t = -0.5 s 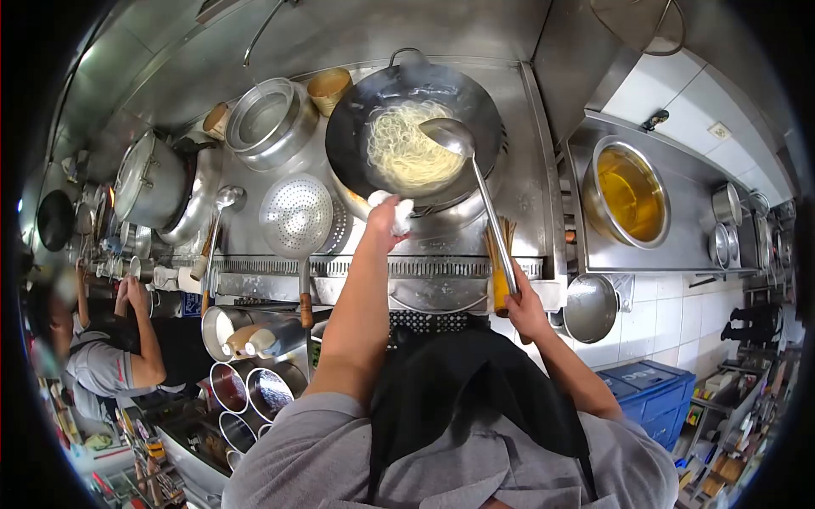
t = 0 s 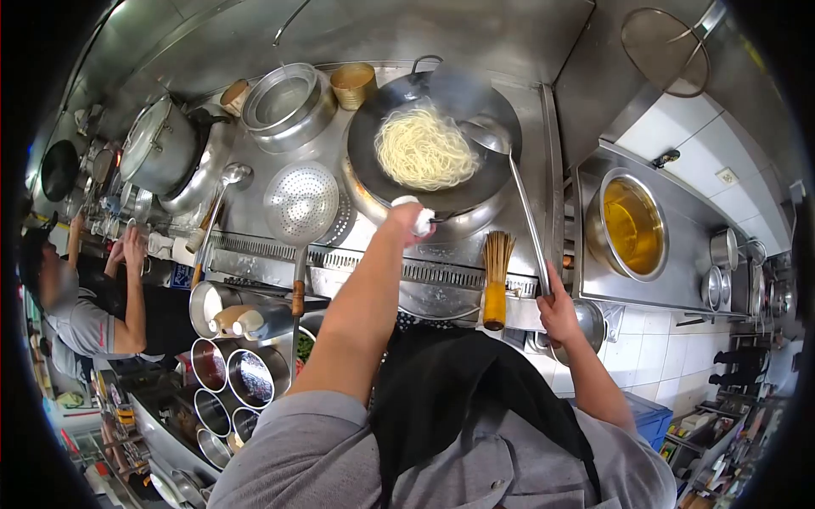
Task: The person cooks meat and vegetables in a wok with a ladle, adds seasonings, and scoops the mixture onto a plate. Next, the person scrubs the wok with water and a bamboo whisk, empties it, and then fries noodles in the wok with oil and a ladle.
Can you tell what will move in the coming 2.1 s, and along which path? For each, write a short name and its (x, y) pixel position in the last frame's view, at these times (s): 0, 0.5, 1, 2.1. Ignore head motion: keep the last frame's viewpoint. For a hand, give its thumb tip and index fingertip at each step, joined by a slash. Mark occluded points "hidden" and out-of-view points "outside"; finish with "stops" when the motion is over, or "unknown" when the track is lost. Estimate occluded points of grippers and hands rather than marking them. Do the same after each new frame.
black wok: (434, 143) (411, 165) (355, 216) (328, 184)
long steel ladle: (517, 179) (518, 158) (465, 178) (311, 149)
white cloth: (416, 215) (391, 249) (329, 300) (321, 301)
pale yellow noodles: (424, 149) (394, 171) (308, 216) (257, 226)
left hand: (421, 204)/(421, 205) (392, 241)/(397, 242) (333, 295)/(339, 296) (324, 291)/(329, 316)
right hand: (543, 302)/(550, 263) (559, 294)/(565, 252) (546, 318)/(539, 270) (614, 260)/(366, 147)

